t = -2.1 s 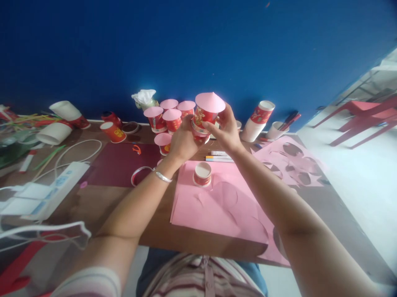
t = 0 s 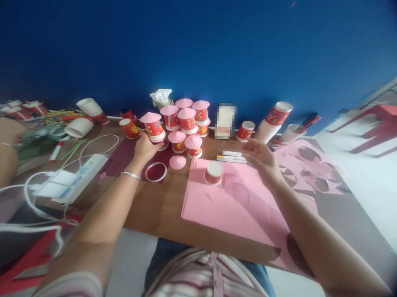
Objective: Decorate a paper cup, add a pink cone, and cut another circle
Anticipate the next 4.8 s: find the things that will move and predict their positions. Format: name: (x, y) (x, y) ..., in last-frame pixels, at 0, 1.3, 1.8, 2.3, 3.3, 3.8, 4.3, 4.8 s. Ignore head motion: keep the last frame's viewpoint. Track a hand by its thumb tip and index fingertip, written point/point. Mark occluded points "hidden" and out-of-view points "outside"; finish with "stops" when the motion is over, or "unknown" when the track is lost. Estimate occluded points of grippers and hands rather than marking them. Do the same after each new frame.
short red paper cup with pink cone roof: (194, 146) (194, 146) (194, 146) (194, 146) (204, 138) (209, 134) stops
left hand: (163, 144)/(153, 133) (166, 146)/(156, 131) (175, 162)/(176, 158) (186, 161)/(184, 155) (202, 154)/(204, 152) (204, 149)/(205, 146) (192, 157)/(193, 158) (174, 163)/(174, 164)
right hand: (243, 154)/(246, 139) (235, 161)/(235, 149) (232, 162)/(230, 152) (234, 166)/(231, 155) (232, 163)/(230, 160) (232, 165)/(230, 162) (233, 165)/(231, 162) (219, 147)/(217, 141)

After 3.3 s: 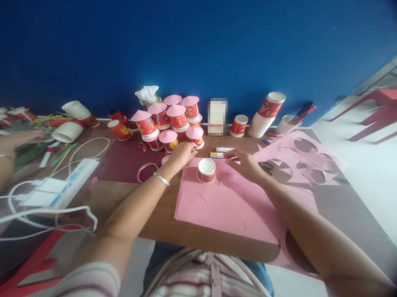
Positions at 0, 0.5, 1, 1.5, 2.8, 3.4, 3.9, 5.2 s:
pink paper cone: (166, 160) (166, 160) (166, 160) (166, 160) (175, 163) (185, 164) (200, 166) (207, 167)
left hand: (196, 152)/(198, 150) (197, 147)/(199, 143) (184, 156)/(185, 157) (165, 164)/(166, 164) (169, 167)/(173, 157) (172, 167)/(172, 166) (200, 176)/(204, 174) (203, 162)/(196, 167)
right hand: (225, 161)/(223, 157) (226, 162)/(224, 159) (227, 162)/(224, 159) (212, 144)/(209, 138) (225, 161)/(222, 155) (225, 164)/(220, 158) (221, 167)/(219, 176) (216, 168)/(221, 176)

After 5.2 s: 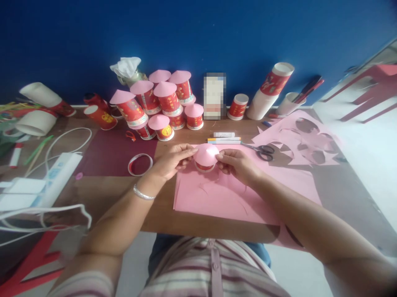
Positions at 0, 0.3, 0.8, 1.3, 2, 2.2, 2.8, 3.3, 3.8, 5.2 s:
left hand: (200, 150)/(192, 155) (200, 149)/(196, 153) (202, 148)/(197, 153) (203, 147)/(199, 153) (203, 149)/(200, 153) (203, 149)/(199, 153) (203, 151)/(195, 154) (204, 145)/(199, 152) (204, 145)/(195, 153) (208, 160)/(208, 140)
right hand: (215, 155)/(221, 163) (215, 156)/(220, 164) (215, 155)/(221, 163) (215, 149)/(221, 159) (214, 150)/(221, 159) (214, 150)/(220, 160) (214, 149)/(220, 158) (214, 148)/(222, 157) (213, 148)/(221, 157) (210, 160)/(208, 140)

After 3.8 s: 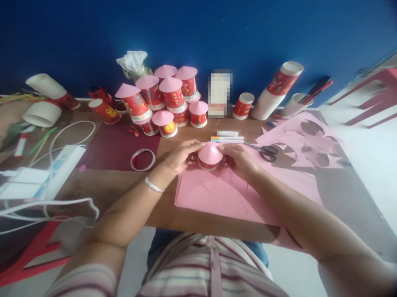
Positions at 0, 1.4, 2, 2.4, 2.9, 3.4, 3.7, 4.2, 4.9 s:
left hand: (207, 143)/(198, 150) (211, 157)/(212, 137) (205, 147)/(207, 139) (207, 138)/(199, 149) (207, 141)/(198, 150) (206, 145)/(204, 137) (211, 154)/(211, 140) (210, 159)/(209, 142) (220, 161)/(220, 134)
right hand: (217, 146)/(224, 155) (213, 158)/(212, 137) (209, 160)/(207, 141) (208, 160)/(214, 132) (207, 160)/(212, 133) (207, 161)/(212, 133) (212, 158)/(214, 133) (210, 159)/(215, 134) (225, 151)/(218, 137)

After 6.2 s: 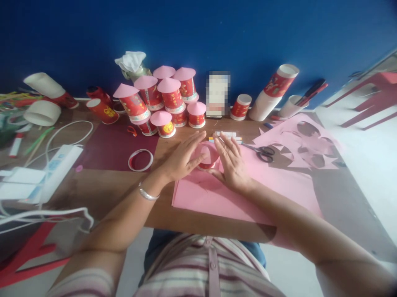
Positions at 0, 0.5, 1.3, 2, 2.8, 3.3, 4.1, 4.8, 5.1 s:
left hand: (207, 158)/(209, 134) (207, 159)/(210, 136) (209, 160)/(212, 138) (213, 162)/(213, 137) (196, 141)/(203, 131) (200, 143)/(206, 140) (202, 144)/(204, 141) (206, 155)/(208, 142) (202, 152)/(206, 139)
right hand: (205, 171)/(212, 139) (201, 174)/(210, 140) (214, 153)/(209, 140) (212, 157)/(216, 133) (210, 158)/(214, 134) (209, 158)/(213, 135) (209, 159)/(214, 135) (211, 158)/(218, 132) (211, 158)/(217, 132)

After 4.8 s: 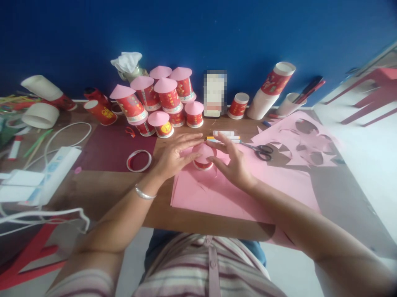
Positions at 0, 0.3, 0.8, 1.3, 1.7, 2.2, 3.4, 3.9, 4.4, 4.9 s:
pink paper cone: (203, 152) (203, 152) (203, 153) (204, 151) (186, 131) (181, 123) (180, 120) stops
short red paper cup with white rim: (203, 165) (203, 165) (203, 165) (203, 165) (187, 145) (183, 137) (183, 133) stops
left hand: (204, 155)/(206, 141) (199, 152)/(204, 138) (200, 147)/(202, 135) (208, 170)/(205, 141) (199, 146)/(189, 135) (190, 137)/(183, 131) (183, 145)/(186, 142) (182, 146)/(185, 145) (194, 157)/(195, 154) (207, 176)/(206, 164)
right hand: (209, 158)/(215, 131) (209, 157)/(215, 131) (203, 160)/(211, 132) (220, 147)/(224, 130) (220, 149)/(222, 132) (216, 153)/(213, 143) (212, 158)/(206, 151) (212, 159)/(206, 152) (206, 164)/(200, 161) (229, 159)/(225, 156)

